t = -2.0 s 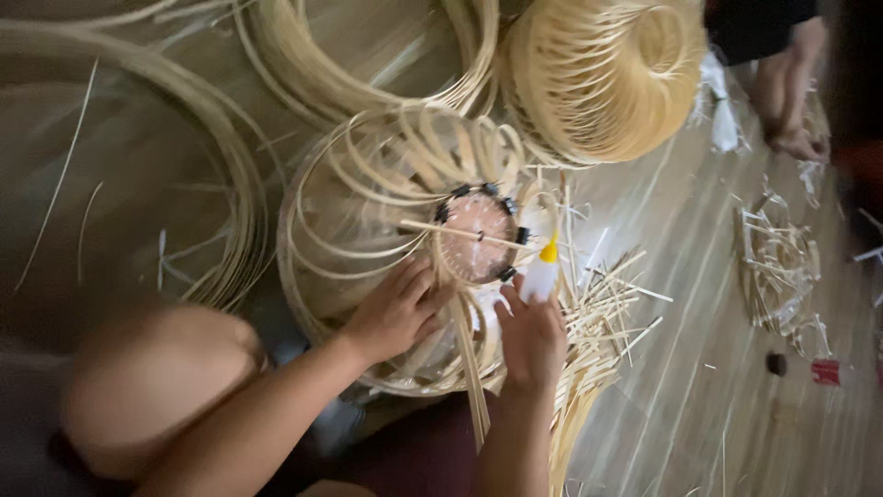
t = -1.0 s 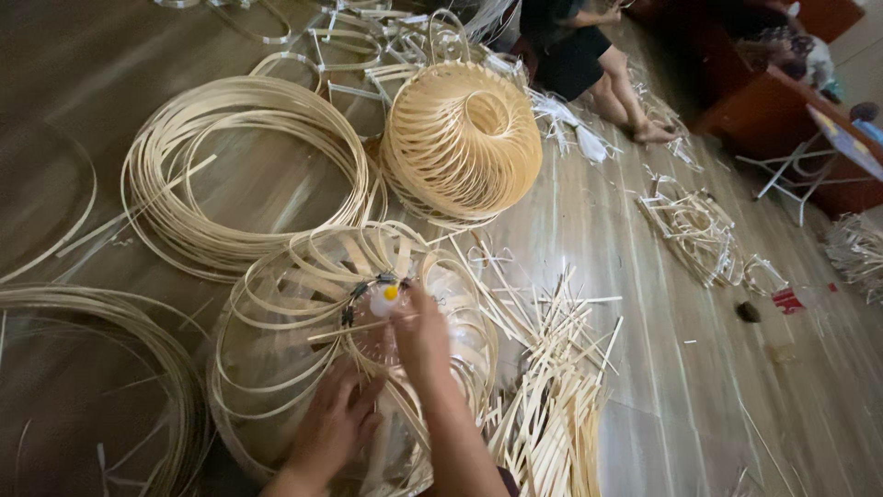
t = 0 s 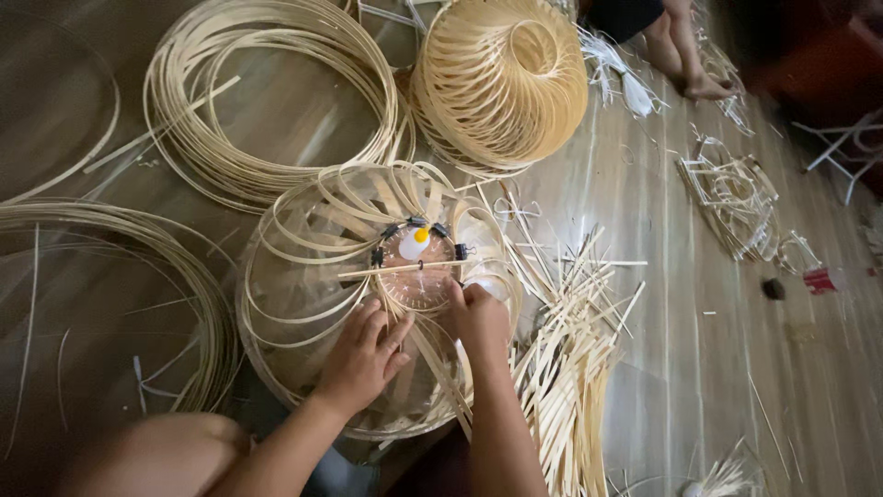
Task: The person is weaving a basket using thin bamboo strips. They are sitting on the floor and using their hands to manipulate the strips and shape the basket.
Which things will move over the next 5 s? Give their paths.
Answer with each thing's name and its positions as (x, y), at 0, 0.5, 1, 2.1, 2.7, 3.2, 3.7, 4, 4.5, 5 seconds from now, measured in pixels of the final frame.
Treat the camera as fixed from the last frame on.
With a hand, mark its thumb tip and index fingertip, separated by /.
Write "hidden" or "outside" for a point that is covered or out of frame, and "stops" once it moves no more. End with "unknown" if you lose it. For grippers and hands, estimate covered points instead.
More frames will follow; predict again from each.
partly woven bamboo basket on round mold: (379, 297) (377, 290) (378, 290) (378, 285) (380, 284) (379, 282) (373, 305) (365, 289) (394, 260) (414, 260)
black binder clip: (464, 284) (469, 274) (400, 296) (396, 291) stops
left hand: (406, 355)/(412, 312) (404, 353)/(410, 313) (405, 351)/(409, 308) (407, 346)/(409, 302) (403, 346)/(409, 305) (398, 343)/(405, 307) (393, 362)/(398, 319) (404, 358)/(408, 311) (372, 357)/(379, 329) (308, 347)/(302, 320)
right hand: (451, 283)/(462, 304) (472, 278)/(480, 302) (410, 297)/(410, 292) (409, 290)/(404, 275) (445, 343)/(444, 324) (505, 399)/(499, 413) (431, 419)/(415, 409) (457, 398)/(448, 391) (402, 419)/(409, 405) outside

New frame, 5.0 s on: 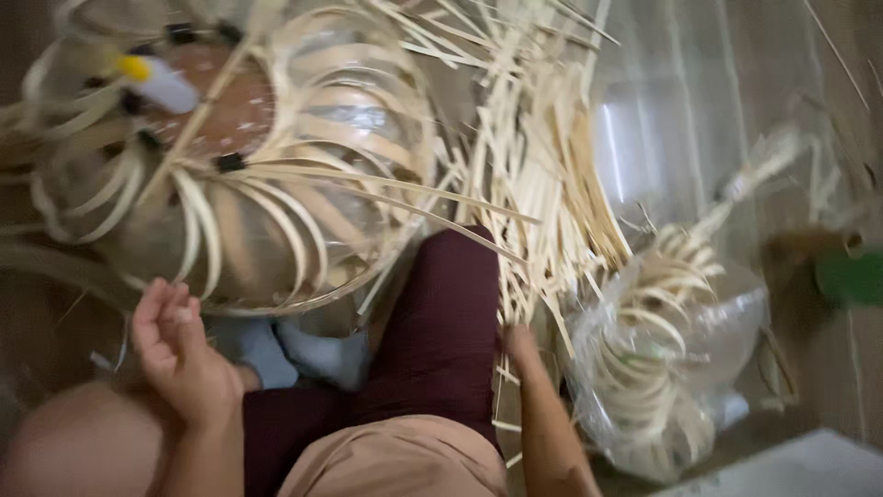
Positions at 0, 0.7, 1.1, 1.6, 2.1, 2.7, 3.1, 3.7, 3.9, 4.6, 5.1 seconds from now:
partly woven bamboo basket on round mold: (228, 138) (235, 130) (242, 118) (236, 119) (238, 119) (231, 139) stops
dark-bladed knife: hidden (568, 341) (409, 343) (337, 356) (316, 338) (258, 374) (213, 402) (168, 374) (169, 369) (295, 397) (310, 373)
left hand: (184, 308)/(158, 286) (186, 301)/(215, 289) (229, 288)/(245, 278) (224, 289)/(243, 274) (226, 291)/(244, 278) (304, 411)/(275, 358) (261, 381)/(274, 358) (197, 333)/(208, 308) (199, 330)/(208, 306) (350, 397)/(352, 374) (359, 381)/(366, 327)
right hand: (499, 324)/(498, 332) (567, 319)/(583, 317) (411, 368)/(410, 343) (346, 377)/(325, 365) (318, 349)/(293, 338) (310, 350)/(275, 336) (461, 231)/(479, 205) (364, 280)/(368, 278) (359, 279)/(364, 277) (357, 276)/(359, 275) (371, 228)/(373, 211)

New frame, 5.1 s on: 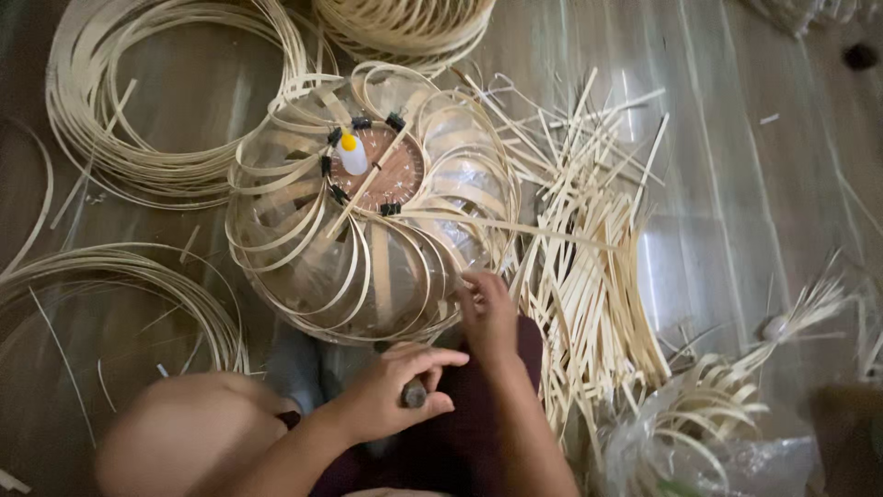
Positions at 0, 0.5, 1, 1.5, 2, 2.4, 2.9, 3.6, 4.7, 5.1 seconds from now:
partly woven bamboo basket on round mold: (373, 203) (389, 228) (387, 219) (385, 220) (379, 219) (366, 211) (359, 205) stops
dark-bladed knife: (411, 389) (434, 407) stops
left hand: (451, 405)/(461, 361) (422, 425)/(458, 369) (453, 294)/(443, 245) (453, 291)/(443, 247) (453, 290)/(442, 254) (445, 281)/(441, 244) (444, 278)/(437, 238) (447, 281)/(437, 238) (442, 275)/(432, 235) (441, 275)/(436, 236)
right hand: (463, 288)/(467, 275) (456, 255)/(460, 250) (463, 249)/(466, 243) (466, 250)/(467, 248) (418, 223)/(415, 199) (450, 222)/(449, 210) (450, 232)/(451, 225) (453, 228)/(453, 223) (446, 236)/(437, 222) (444, 232)/(437, 222)

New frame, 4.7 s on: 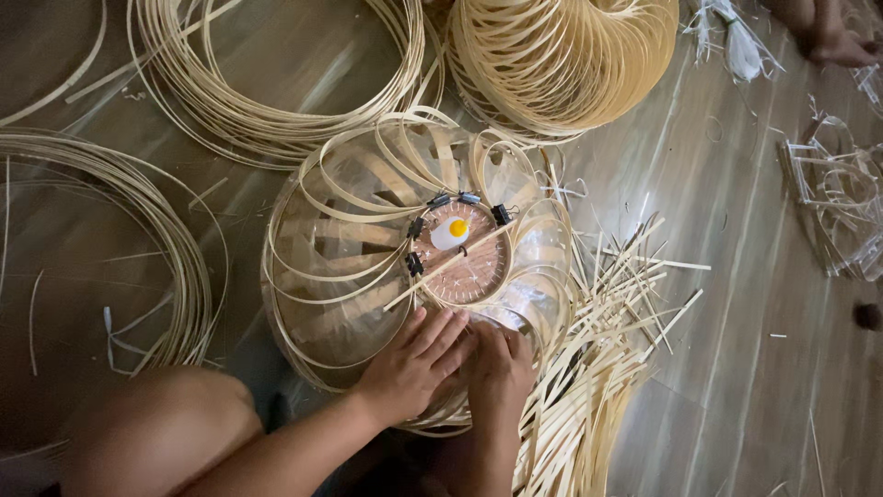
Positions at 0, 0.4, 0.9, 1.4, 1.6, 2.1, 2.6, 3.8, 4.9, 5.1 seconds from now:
right hand: (482, 339)/(481, 322) (482, 335)/(481, 321) (550, 340)/(560, 338) (513, 344)/(506, 333) (509, 340)/(504, 328) (515, 349)/(509, 332) (515, 351)/(509, 336) (484, 319)/(499, 323) (484, 323)/(493, 318) (486, 340)/(492, 331)

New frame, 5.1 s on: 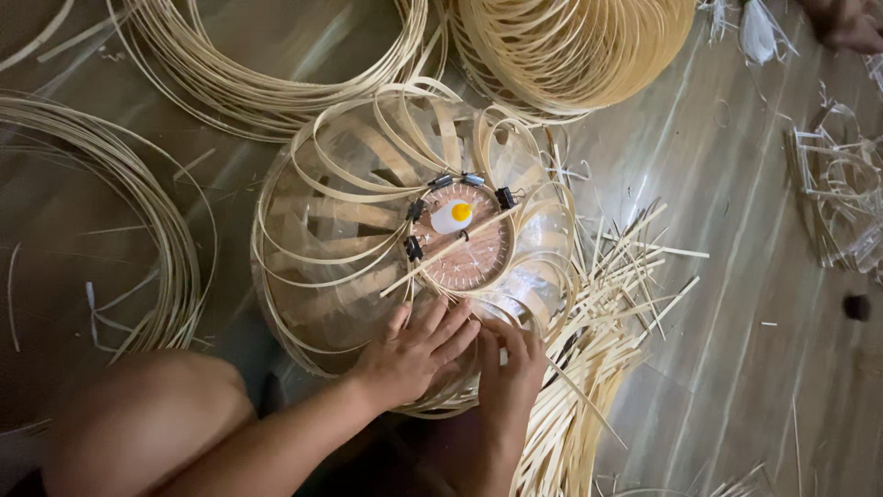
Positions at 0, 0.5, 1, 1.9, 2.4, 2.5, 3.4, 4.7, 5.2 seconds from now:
right hand: (487, 331)/(494, 322) (488, 325)/(492, 319) (488, 324)/(490, 317) (510, 354)/(514, 348) (486, 339)/(490, 330) (488, 335)/(494, 331) (485, 329)/(492, 323) (509, 335)/(508, 314) (503, 320)/(504, 310)

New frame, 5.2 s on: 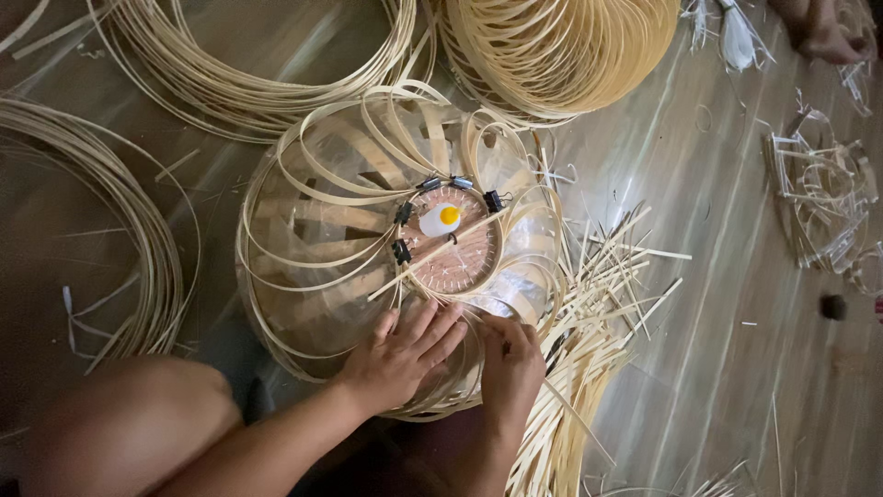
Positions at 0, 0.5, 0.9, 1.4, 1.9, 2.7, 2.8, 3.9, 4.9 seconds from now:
black binder clip: hidden hidden hidden (497, 343) (480, 325) (449, 293) (448, 293) (447, 295) (441, 285)
left hand: (442, 359)/(459, 322) (442, 361)/(460, 324) (442, 361)/(458, 321) (440, 371)/(458, 328) (441, 373)/(459, 333) (450, 364)/(459, 322) (449, 364)/(460, 323) (442, 366)/(461, 327) outside
right hand: (489, 326)/(490, 316) (489, 326)/(490, 316) (480, 316)/(491, 316) (484, 328)/(502, 326) (502, 325)/(515, 307) (454, 297)/(458, 282) (451, 298)/(453, 283) (461, 304)/(471, 273) (546, 379)/(570, 368)

